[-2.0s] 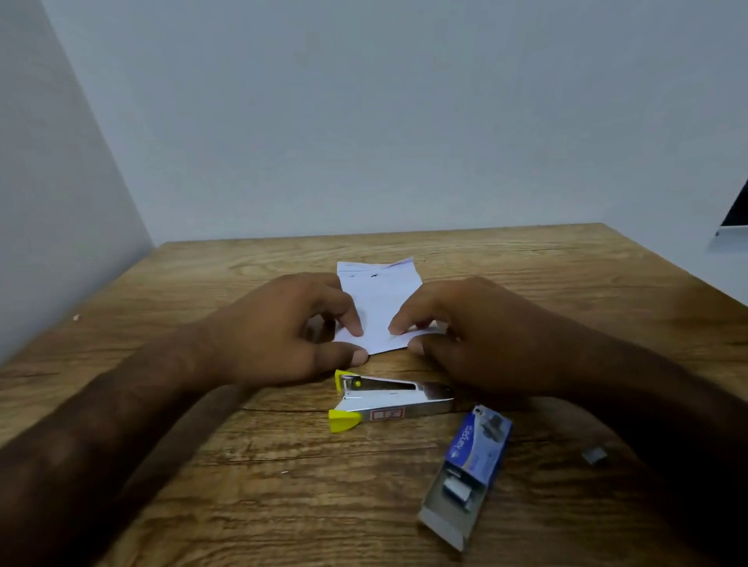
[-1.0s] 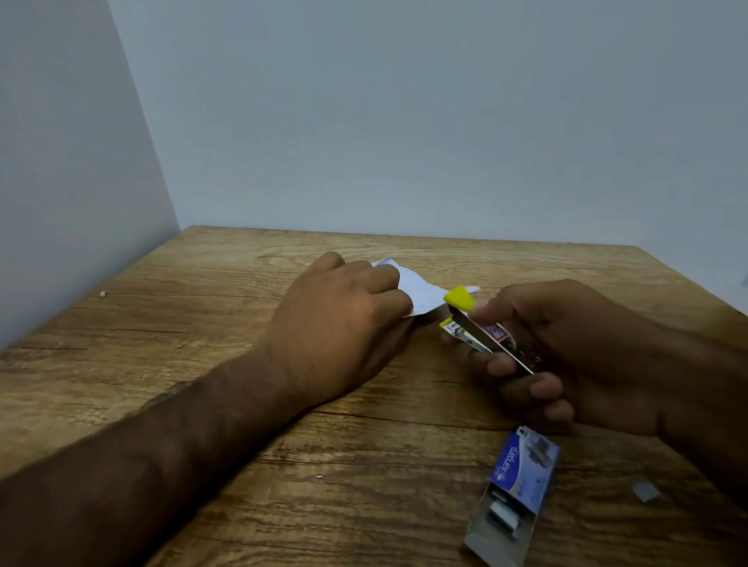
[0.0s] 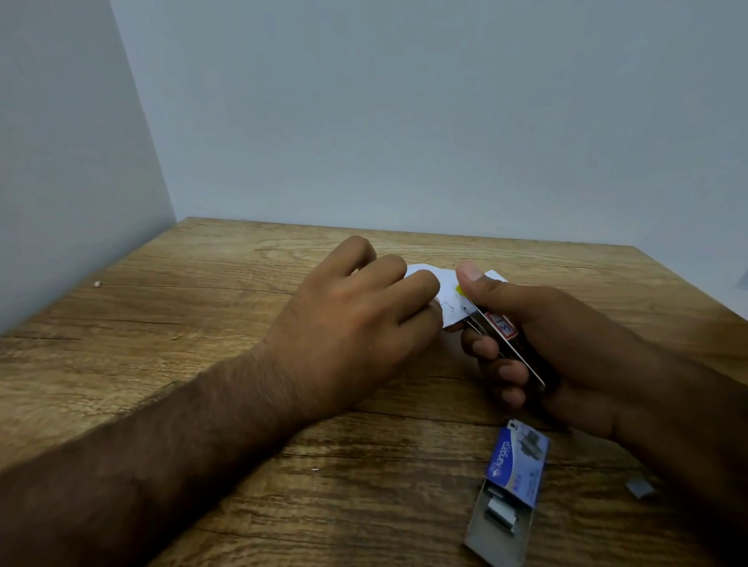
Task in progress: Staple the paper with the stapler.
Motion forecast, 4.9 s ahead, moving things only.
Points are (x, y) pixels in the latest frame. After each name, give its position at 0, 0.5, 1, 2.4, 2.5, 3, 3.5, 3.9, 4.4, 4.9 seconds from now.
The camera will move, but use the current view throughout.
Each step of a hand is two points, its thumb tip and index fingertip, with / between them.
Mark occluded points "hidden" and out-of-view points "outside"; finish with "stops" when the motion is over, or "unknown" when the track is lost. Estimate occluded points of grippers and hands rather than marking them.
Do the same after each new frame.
white paper sheets: (444, 290) (444, 287) (425, 286) (411, 298) (412, 296) (418, 297) (461, 287) (549, 273) (609, 263) (623, 263)
metal stapler with yellow tips: (499, 330) (497, 329) (513, 336) (429, 415) (436, 415) stops
left hand: (407, 291)/(410, 305) (406, 291)/(408, 302) (391, 292)/(391, 294) (417, 337)/(407, 338) (414, 334)/(404, 340) (423, 331)/(420, 327) (464, 328)/(455, 330) (535, 301)/(527, 306) (594, 305)/(564, 304) (617, 306)/(586, 305)
right hand: (452, 264)/(470, 328) (450, 268)/(466, 324) (458, 289)/(448, 354) (418, 474)/(383, 402) (430, 402)/(406, 355) (458, 336)/(449, 325) (486, 325)/(485, 321) (582, 310)/(574, 307) (654, 299)/(636, 298) (662, 298)/(649, 297)

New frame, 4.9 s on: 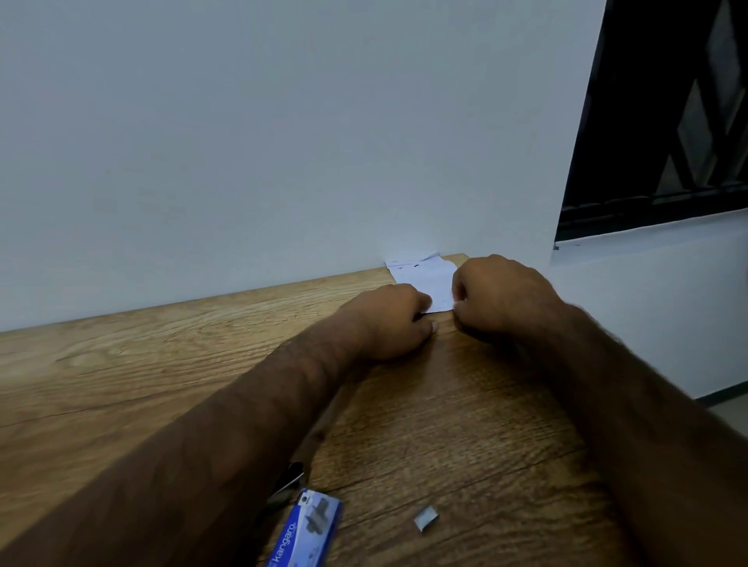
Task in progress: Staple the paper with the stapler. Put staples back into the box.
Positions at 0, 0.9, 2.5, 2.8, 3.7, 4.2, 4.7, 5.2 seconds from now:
white paper sheets: (428, 282) (414, 293) stops
blue staple box: (304, 534) (304, 534) (297, 463) (300, 461) (306, 463) (310, 467) (314, 468) (306, 458)
small strip of staples: (425, 517) (425, 517) (425, 517) (382, 497) (264, 444) (255, 459) (270, 467) hidden
left hand: (434, 321)/(415, 325) (254, 540)/(284, 459) (263, 510)/(253, 478) (262, 507)/(253, 472) (266, 498)/(251, 455) (262, 504)/(241, 462) (263, 505)/(239, 459) (270, 494)/(263, 453)
right hand: (466, 304)/(460, 304) (323, 395)/(313, 383) unknown

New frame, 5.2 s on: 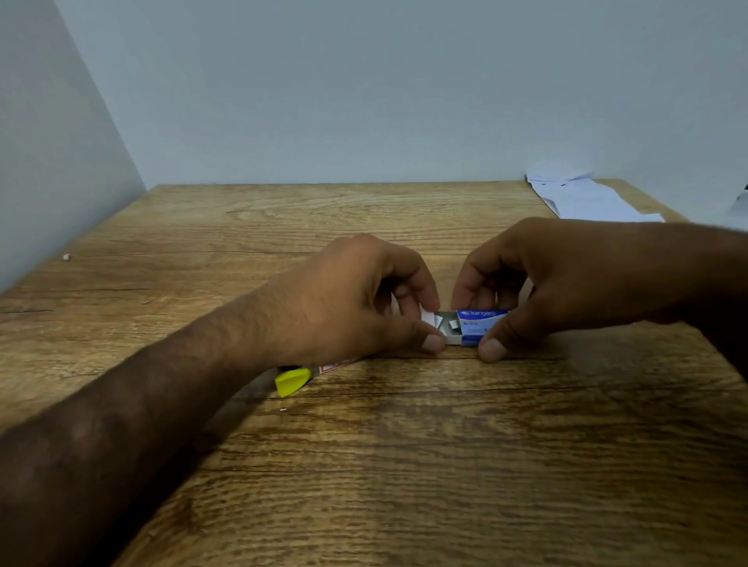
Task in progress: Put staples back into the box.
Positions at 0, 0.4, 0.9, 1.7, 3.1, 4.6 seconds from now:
metal stapler with yellow tips: (327, 368) (327, 368) (327, 368) (327, 368) (369, 295) (378, 196)
blue staple box: (470, 326) (464, 323) (461, 323) (458, 317) (403, 270) (382, 184)
left hand: (446, 343)/(437, 310) (454, 343)/(446, 306) (449, 338)/(433, 315) (447, 326)/(443, 297) (404, 316)/(394, 235) (369, 193)/(371, 182)
right hand: (477, 360)/(454, 319) (457, 357)/(436, 309) (459, 351)/(440, 312) (447, 352)/(429, 309) (398, 301)/(396, 264) (399, 192)/(373, 178)

